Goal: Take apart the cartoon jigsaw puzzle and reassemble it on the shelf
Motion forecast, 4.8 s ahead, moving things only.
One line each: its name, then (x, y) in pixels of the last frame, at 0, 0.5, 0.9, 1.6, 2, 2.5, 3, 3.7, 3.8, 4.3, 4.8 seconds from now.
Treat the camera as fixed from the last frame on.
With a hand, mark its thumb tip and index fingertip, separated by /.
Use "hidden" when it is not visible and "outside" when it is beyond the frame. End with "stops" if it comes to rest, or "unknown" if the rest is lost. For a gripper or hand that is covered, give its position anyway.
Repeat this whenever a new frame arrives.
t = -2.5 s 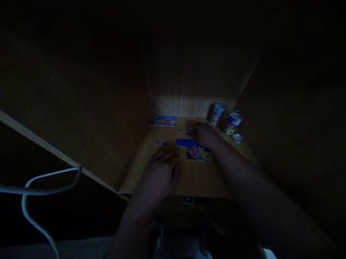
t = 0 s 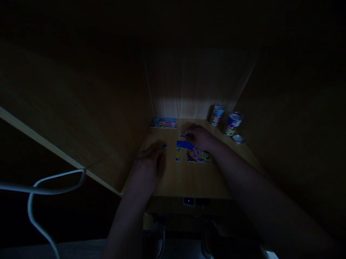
small pink and blue jigsaw piece: (183, 135) (183, 136) (183, 136) (183, 136) (183, 136) (183, 136) (184, 138) (183, 153) (183, 155) (183, 158) (182, 159)
dark blue jigsaw piece: (164, 145) (167, 150) (169, 153) (173, 158) (169, 157) stops
left hand: (162, 157)/(165, 153) (171, 159)/(169, 146) (169, 157)/(165, 148) (175, 161)/(174, 158) (164, 159)/(173, 155) (161, 160)/(169, 152) (176, 162)/(181, 163) (177, 164)/(183, 165) stops
right hand: (186, 137)/(183, 137) (186, 137)/(183, 137) (186, 137)/(183, 137) (186, 138)/(182, 138) (186, 137)/(183, 137) (184, 137)/(184, 138) (186, 139)/(184, 139) (184, 156)/(181, 153) (184, 157)/(179, 152) (182, 159)/(181, 159) (182, 162)/(181, 160)

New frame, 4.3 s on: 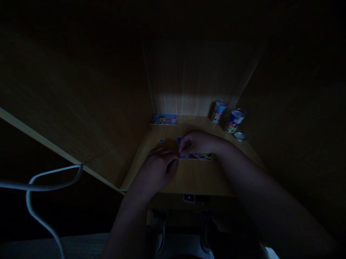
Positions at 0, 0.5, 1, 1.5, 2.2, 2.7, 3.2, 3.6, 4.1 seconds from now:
left hand: (177, 162)/(182, 163) (177, 162)/(182, 163) (177, 162)/(182, 163) (155, 148)/(162, 143) (168, 155)/(166, 152) (167, 156)/(167, 152) (165, 154)/(171, 151) (165, 152)/(166, 147) (168, 154)/(167, 152)
right hand: (182, 156)/(181, 156) (181, 159)/(181, 157) (182, 156)/(181, 155) (185, 132)/(186, 135) (188, 130)/(189, 134) (185, 132)/(186, 136) stops

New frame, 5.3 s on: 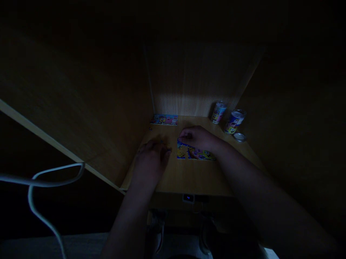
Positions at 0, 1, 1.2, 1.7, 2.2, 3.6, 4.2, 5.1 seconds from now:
dark blue jigsaw piece: hidden (176, 150) (182, 150) (186, 156) (186, 156) (186, 156) (188, 155) hidden
left hand: (168, 152)/(166, 150) (174, 151)/(175, 149) (177, 154)/(178, 154) (182, 160)/(185, 162) (182, 160)/(185, 162) (181, 160)/(183, 162) (187, 163)/(190, 162) (187, 163)/(190, 160)
right hand: (180, 140)/(180, 142) (178, 153)/(178, 149) (183, 152)/(183, 149) (188, 158)/(186, 155) (187, 157)/(186, 157) (185, 158)/(187, 156) (187, 139)/(187, 141) (190, 159)/(186, 148)

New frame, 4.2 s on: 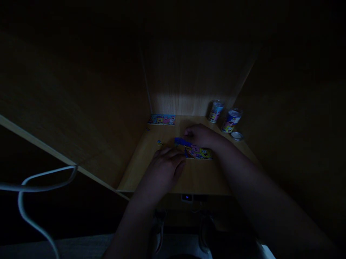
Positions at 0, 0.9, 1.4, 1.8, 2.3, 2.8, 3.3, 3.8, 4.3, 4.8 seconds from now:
blue patterned jigsaw piece: hidden hidden hidden hidden (186, 132) (188, 132) (185, 135) (182, 138) stops
left hand: (185, 163)/(188, 162) (184, 163)/(188, 160) (184, 163)/(189, 161) (180, 159)/(182, 154) (180, 160)/(183, 161) (187, 168)/(188, 173) (182, 162)/(185, 163) stops
right hand: (185, 138)/(185, 141) (188, 159)/(184, 148) (187, 158)/(183, 149) (186, 133)/(186, 136) (189, 131)/(186, 133) (188, 134)/(186, 133) (189, 132)/(187, 133) (185, 139)/(182, 137) (185, 140)/(182, 138) (184, 141)/(181, 140)

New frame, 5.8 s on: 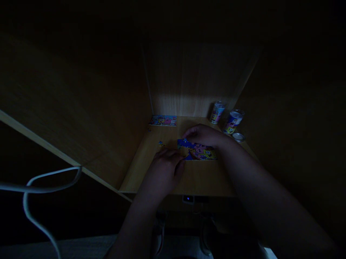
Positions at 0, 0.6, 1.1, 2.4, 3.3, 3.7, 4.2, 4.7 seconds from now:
left hand: (183, 162)/(186, 163) (183, 162)/(186, 163) (183, 162)/(186, 164) (184, 163)/(186, 163) (173, 156)/(177, 153) (152, 158)/(159, 148) (170, 157)/(172, 145) (170, 156)/(171, 151)
right hand: (189, 142)/(183, 140) (187, 145)/(184, 144) (186, 144)/(186, 144) (186, 148)/(181, 143) (188, 137)/(185, 135) (193, 132)/(190, 131) (194, 135)/(189, 133) (192, 135)/(189, 134)

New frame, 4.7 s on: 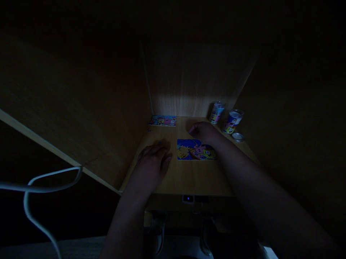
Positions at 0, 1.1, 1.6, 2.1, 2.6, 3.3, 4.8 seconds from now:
right hand: (192, 135)/(189, 135) (186, 141)/(186, 142) (185, 148)/(185, 149) (186, 146)/(190, 149) (186, 150)/(186, 149) (184, 146)/(184, 145) (186, 147)/(183, 146)

